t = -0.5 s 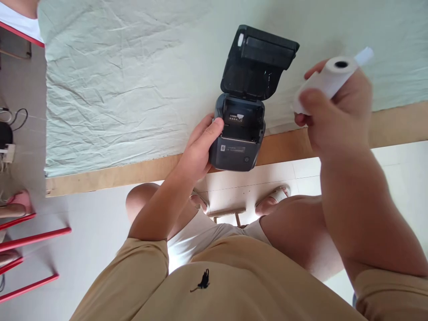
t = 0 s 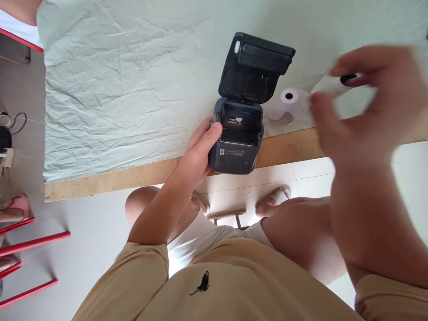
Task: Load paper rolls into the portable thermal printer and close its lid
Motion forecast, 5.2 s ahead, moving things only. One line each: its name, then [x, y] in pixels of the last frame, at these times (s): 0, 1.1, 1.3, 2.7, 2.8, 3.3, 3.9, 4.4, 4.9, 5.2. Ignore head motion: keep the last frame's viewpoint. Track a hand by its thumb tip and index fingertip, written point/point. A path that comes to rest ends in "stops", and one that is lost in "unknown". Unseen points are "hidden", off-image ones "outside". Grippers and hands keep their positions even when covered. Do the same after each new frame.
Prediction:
white paper roll with black core: [332, 87] [333, 91] [336, 92] [239, 136] [239, 136] [238, 151] [238, 151] [237, 151] [233, 150] [236, 144]
left hand: [217, 115]/[232, 126] [211, 113]/[232, 125] [212, 113]/[232, 125] [242, 147]/[228, 120] [243, 148]/[227, 120] [236, 135]/[228, 118] [232, 133]/[228, 111] [213, 116]/[228, 113] [205, 112]/[218, 123] [208, 106]/[225, 119]
right hand: [302, 102]/[320, 69] [321, 110]/[333, 68] [322, 113]/[335, 64] [283, 107]/[278, 89] [277, 109]/[283, 72] [244, 137]/[275, 146] [233, 145]/[279, 137] [239, 146]/[278, 142] [239, 144]/[276, 131] [249, 137]/[277, 129]

